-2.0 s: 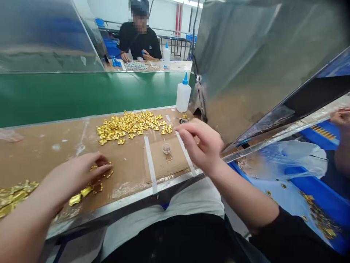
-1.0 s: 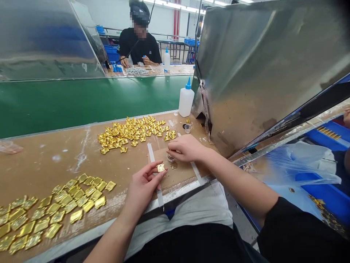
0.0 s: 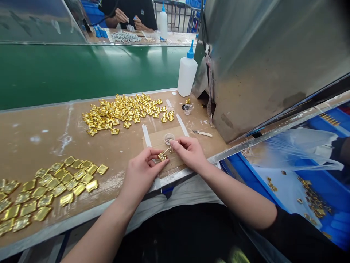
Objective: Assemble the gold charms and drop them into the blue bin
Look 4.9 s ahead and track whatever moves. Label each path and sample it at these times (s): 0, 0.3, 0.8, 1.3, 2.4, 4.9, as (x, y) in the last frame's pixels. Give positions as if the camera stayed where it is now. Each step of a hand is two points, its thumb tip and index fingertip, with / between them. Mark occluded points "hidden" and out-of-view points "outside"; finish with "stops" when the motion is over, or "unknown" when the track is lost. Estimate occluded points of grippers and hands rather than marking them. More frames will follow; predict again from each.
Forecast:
gold rectangular charm plate: (162, 156) (161, 156) (161, 156) (161, 156) (161, 156) (157, 151)
thin glue applicator stick: (167, 150) (167, 152) (168, 136) (169, 150) (166, 152) (172, 139)
left hand: (168, 160)/(162, 156) (168, 160)/(161, 155) (166, 158)/(161, 154) (167, 159)/(161, 155) (166, 159)/(161, 156) (165, 156)/(157, 147)
right hand: (170, 141)/(177, 153) (169, 143)/(178, 154) (167, 132)/(178, 139) (174, 135)/(183, 148) (168, 145)/(179, 155) unknown

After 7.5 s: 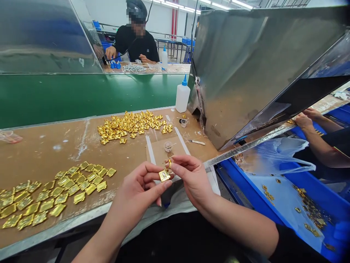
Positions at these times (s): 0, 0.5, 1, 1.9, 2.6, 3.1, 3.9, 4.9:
gold rectangular charm plate: (164, 175) (169, 176) (168, 175) (166, 178) (171, 188) (173, 196) (171, 185) (157, 186)
gold ring piece: (169, 164) (172, 159) (170, 163) (168, 174) (169, 180) (170, 188) (170, 178) (159, 192)
left hand: (172, 181)/(163, 176) (175, 180)/(170, 173) (175, 180)/(169, 174) (174, 185)/(168, 177) (169, 192)/(154, 181) (170, 199)/(152, 192) (168, 181)/(172, 180) (157, 190)/(140, 188)
right hand: (170, 167)/(174, 158) (177, 159)/(176, 154) (172, 164)/(174, 160) (172, 185)/(166, 183) (169, 187)/(184, 189) (173, 193)/(193, 197) (175, 188)/(174, 185) (165, 189)/(163, 183)

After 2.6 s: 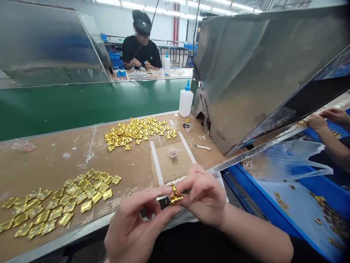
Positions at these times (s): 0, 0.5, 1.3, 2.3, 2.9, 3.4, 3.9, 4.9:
gold rectangular charm plate: (176, 199) (179, 209) (177, 196) (162, 197) (152, 144) stops
gold ring piece: (174, 191) (175, 200) (175, 189) (164, 204) (152, 142) stops
gold rectangular charm plate: hidden hidden hidden hidden hidden (116, 178) (133, 166) (163, 166)
thin glue applicator stick: (176, 151) (176, 151) (176, 151) (176, 151) (176, 151) (174, 152) (172, 150) (169, 160)
left hand: (175, 205)/(158, 194) (176, 212)/(157, 205) (173, 193)/(177, 190) (162, 202)/(145, 200) (143, 140)/(145, 136) (119, 178)/(115, 179) (138, 167)/(136, 171) (170, 170)/(166, 163)
right hand: (174, 199)/(191, 203) (179, 209)/(200, 211) (181, 201)/(180, 198) (170, 202)/(168, 195) (183, 160)/(181, 161) (174, 150)/(184, 157) (173, 149)/(180, 155) (172, 156)/(181, 164)

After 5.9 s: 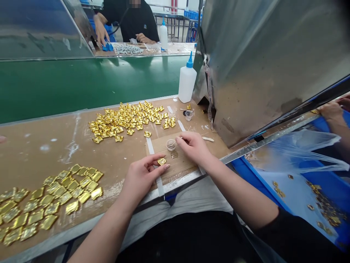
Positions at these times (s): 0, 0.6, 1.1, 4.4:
thin glue applicator stick: (176, 142) (168, 157) (167, 158) (184, 147)
right hand: (176, 139)/(187, 147) (172, 150)/(185, 159) (169, 154)/(181, 161) (211, 169)/(196, 166)

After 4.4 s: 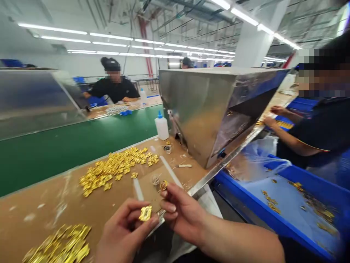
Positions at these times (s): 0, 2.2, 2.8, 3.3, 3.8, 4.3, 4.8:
gold ring piece: (164, 186) hidden hidden hidden (170, 189) (166, 204) (159, 225)
right hand: (169, 186)/(166, 189) (148, 213)/(154, 205) (271, 126)/(246, 143) unknown

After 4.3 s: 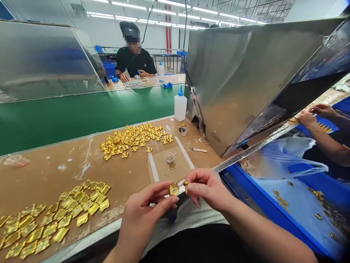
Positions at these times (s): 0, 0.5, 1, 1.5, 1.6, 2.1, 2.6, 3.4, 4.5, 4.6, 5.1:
gold rectangular charm plate: (174, 189) (173, 193) (176, 196) (175, 197) (177, 194) (169, 193) (165, 189) (173, 196) (171, 217) stops
gold ring piece: (185, 183) (178, 202) (176, 204) (176, 203) (177, 201) (168, 201) (167, 191) (171, 190) (168, 208) stops
left hand: (175, 195)/(173, 185) (173, 202)/(174, 191) (170, 206)/(176, 193) (171, 205)/(177, 193) (172, 205)/(177, 193) (164, 201)/(167, 192) (167, 190)/(162, 182) (172, 200)/(155, 185) (177, 213)/(149, 202) (177, 214)/(150, 202) (169, 213)/(155, 212)
right hand: (185, 186)/(188, 192) (181, 214)/(182, 216) (180, 212)/(181, 217) (179, 211)/(181, 211) (177, 209)/(182, 204) (174, 200)/(174, 191) (170, 203)/(165, 184) (176, 193)/(170, 195) (173, 215)/(168, 220) (173, 215)/(168, 220) (173, 212)/(167, 219)

